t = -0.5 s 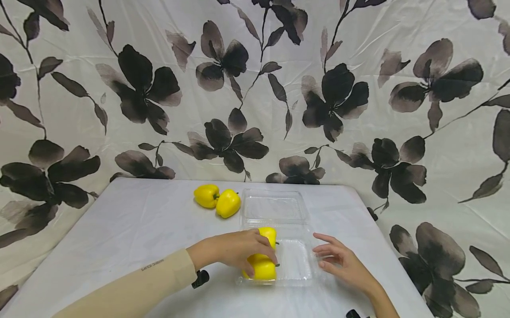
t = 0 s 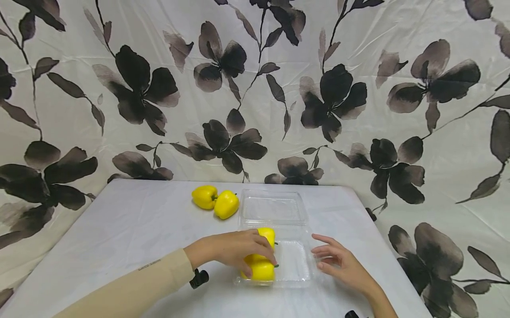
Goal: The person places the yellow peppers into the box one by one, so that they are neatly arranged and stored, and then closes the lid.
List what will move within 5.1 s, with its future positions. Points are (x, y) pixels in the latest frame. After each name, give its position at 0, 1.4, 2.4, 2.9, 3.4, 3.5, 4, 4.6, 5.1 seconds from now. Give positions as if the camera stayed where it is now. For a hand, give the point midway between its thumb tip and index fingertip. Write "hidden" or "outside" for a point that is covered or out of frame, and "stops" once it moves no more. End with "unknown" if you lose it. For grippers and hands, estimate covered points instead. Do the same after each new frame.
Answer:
left hand: (256, 268) (249, 237) (231, 200) (227, 201) (227, 201) (227, 201) (227, 202) (225, 204) (224, 205)

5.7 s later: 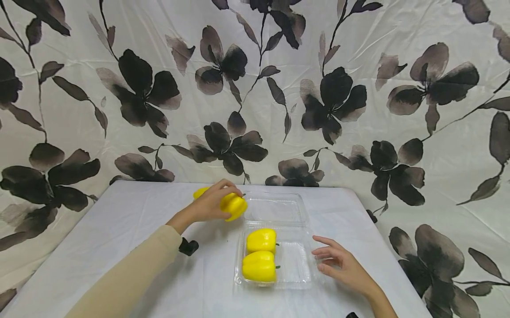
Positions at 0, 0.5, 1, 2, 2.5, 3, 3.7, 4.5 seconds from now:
yellow bell pepper: (233, 207) (256, 209) (283, 221) (296, 233) (295, 239) (295, 242) (294, 245) (293, 247)
left hand: (230, 205) (250, 210) (277, 222) (291, 234) (291, 240) (290, 243) (292, 245) (292, 248)

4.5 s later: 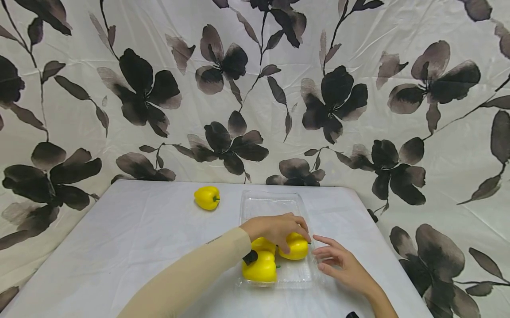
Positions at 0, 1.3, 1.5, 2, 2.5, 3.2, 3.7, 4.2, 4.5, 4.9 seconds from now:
left hand: (292, 247) (292, 247) (292, 246) (289, 242) (275, 231) (251, 216) (230, 207) (213, 201) (207, 200) (206, 200)

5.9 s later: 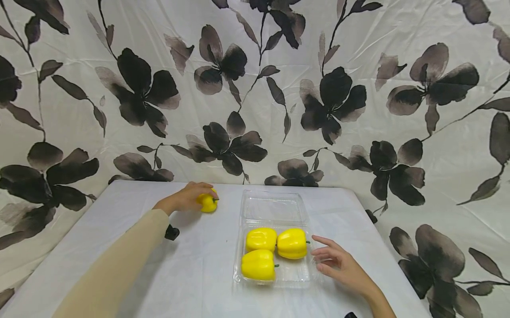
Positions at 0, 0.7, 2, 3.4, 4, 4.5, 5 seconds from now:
yellow bell pepper: (207, 201) (207, 204) (222, 205) (271, 224) (291, 237) (305, 252) (307, 261)
left hand: (201, 201) (203, 203) (219, 206) (266, 227) (287, 240) (301, 250) (304, 259)

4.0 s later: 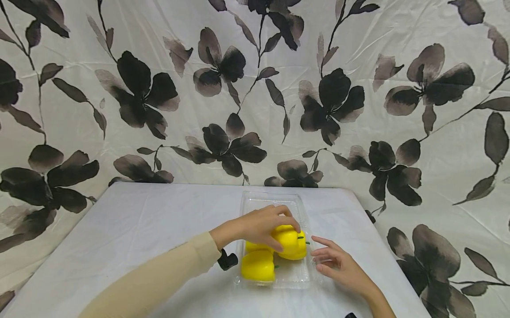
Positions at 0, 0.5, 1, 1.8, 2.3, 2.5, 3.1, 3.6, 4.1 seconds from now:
yellow bell pepper: (285, 237) (298, 252) (301, 261) (299, 267) stops
left hand: (283, 240) (297, 250) (299, 259) (299, 265) (298, 265) stops

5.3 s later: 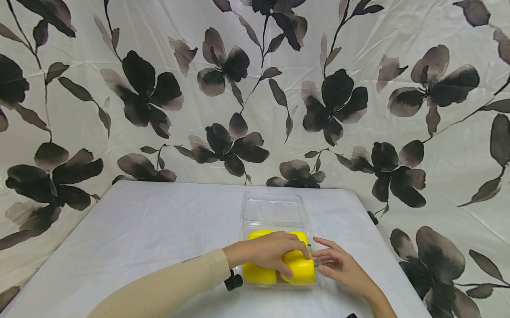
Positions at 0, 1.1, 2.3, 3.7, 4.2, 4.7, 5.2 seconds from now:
left hand: (293, 266) (293, 273) (291, 270) (237, 199) stops

